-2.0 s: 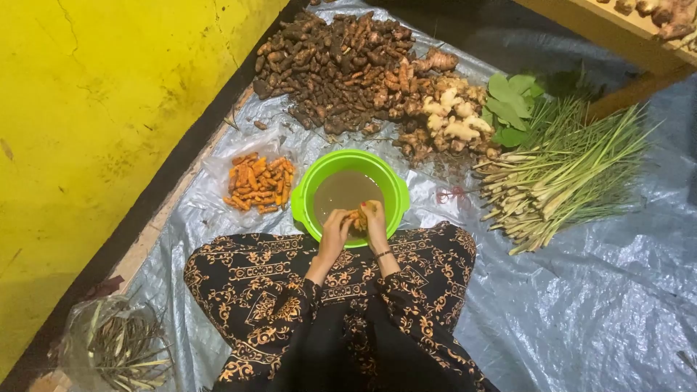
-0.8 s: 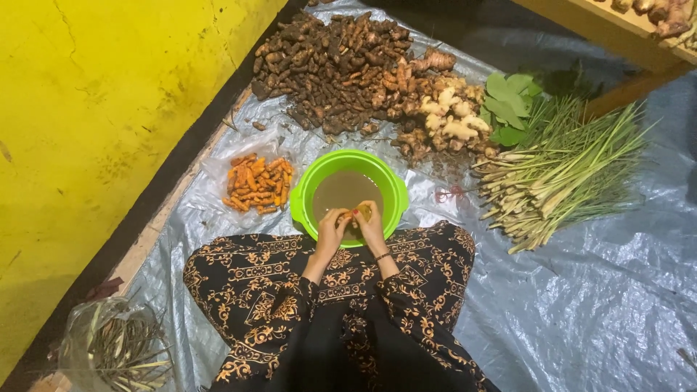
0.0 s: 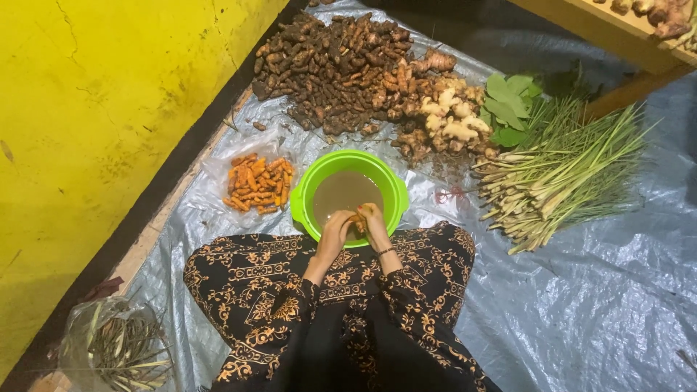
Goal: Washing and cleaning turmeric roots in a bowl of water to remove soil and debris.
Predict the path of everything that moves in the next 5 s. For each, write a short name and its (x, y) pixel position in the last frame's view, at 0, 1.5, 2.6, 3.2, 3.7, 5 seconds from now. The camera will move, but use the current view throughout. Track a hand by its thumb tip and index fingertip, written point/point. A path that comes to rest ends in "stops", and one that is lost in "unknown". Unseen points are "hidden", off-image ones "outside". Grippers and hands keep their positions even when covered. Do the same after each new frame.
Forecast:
left hand: (351, 220)/(357, 214) (348, 221)/(347, 202) stops
right hand: (358, 206)/(361, 206) (348, 214)/(348, 200) (351, 210)/(353, 201) (351, 210)/(354, 201) (348, 211)/(349, 201) (356, 205)/(358, 200)

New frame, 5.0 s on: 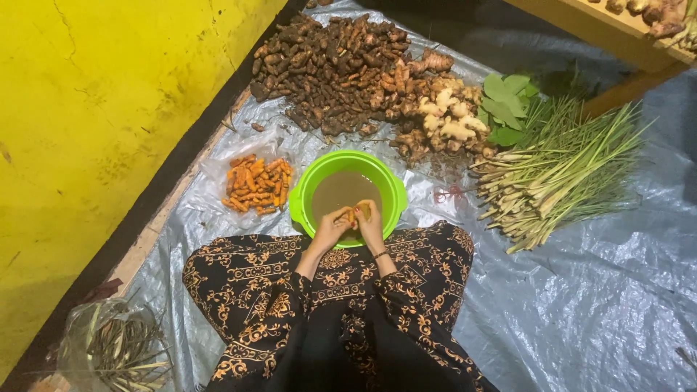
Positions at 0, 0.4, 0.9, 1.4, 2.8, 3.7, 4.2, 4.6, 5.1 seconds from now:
left hand: (354, 226)/(352, 206) (352, 224)/(352, 205) (347, 221)/(349, 203) (350, 217)/(353, 205) (340, 212)/(348, 198) stops

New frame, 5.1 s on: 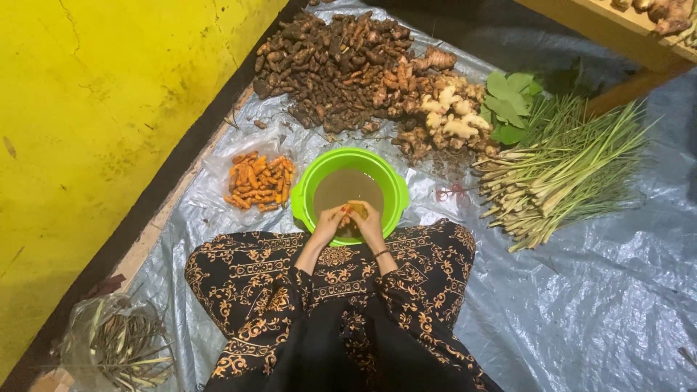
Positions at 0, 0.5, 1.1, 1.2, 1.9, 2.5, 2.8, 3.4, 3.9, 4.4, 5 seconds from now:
yellow-green scrubbing sponge: (359, 210) (358, 208) (362, 205) (365, 205) (366, 205) (376, 206) stops
knobbly orange turmeric root: (345, 218) (346, 217) (348, 216) (346, 216) (237, 178) hidden hidden hidden hidden hidden hidden
left hand: (343, 209)/(349, 204) (344, 209)/(349, 203) (347, 214)/(356, 208) (347, 213)/(354, 207) (240, 182)/(237, 170) (347, 190)/(354, 182) (365, 219)/(370, 204) (333, 198)/(334, 193) (337, 197)/(342, 192) (339, 189)/(344, 185) (315, 183)/(314, 180)
right hand: (348, 211)/(350, 200) (348, 209)/(350, 199) (359, 200)/(357, 197) (361, 200)/(359, 197) (357, 200)/(359, 200) (369, 202)/(371, 197) stops

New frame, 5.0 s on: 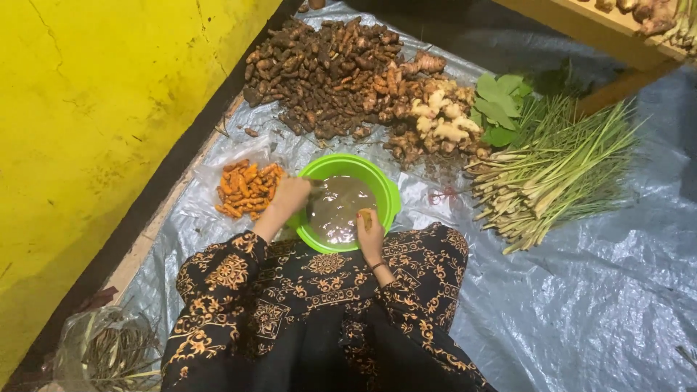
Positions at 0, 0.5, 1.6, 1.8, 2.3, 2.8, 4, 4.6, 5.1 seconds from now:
left hand: (306, 197)/(304, 194) (350, 212)/(349, 208) (340, 200)/(342, 189) (329, 190)/(330, 180) (326, 193)/(328, 180) (332, 198)/(331, 195) (340, 191)/(342, 192) (338, 208)/(339, 200) (335, 197)/(338, 201)

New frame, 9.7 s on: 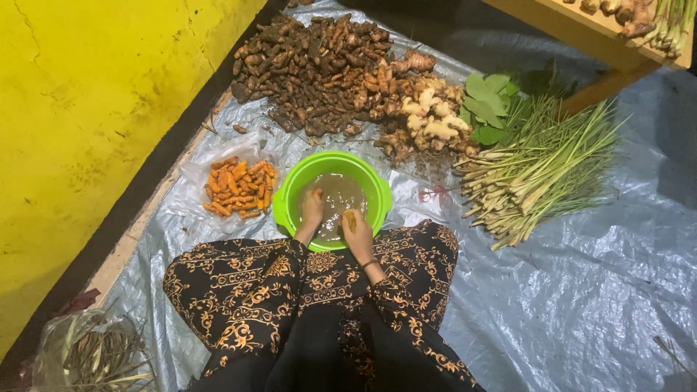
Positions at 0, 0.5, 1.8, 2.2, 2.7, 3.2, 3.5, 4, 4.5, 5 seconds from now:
branched orange turmeric root: (318, 195) (326, 203) (315, 201) (332, 222) (313, 203) (330, 203) (330, 203) (332, 205) (333, 207) (337, 208)
left hand: (318, 190)/(323, 191) (331, 204)/(333, 203) (316, 193)/(314, 191) (337, 213)/(339, 219) (317, 197)/(314, 205) (333, 202)/(331, 194) (334, 203)/(330, 191) (334, 205)/(332, 194) (337, 206)/(334, 199) (340, 210)/(339, 195)

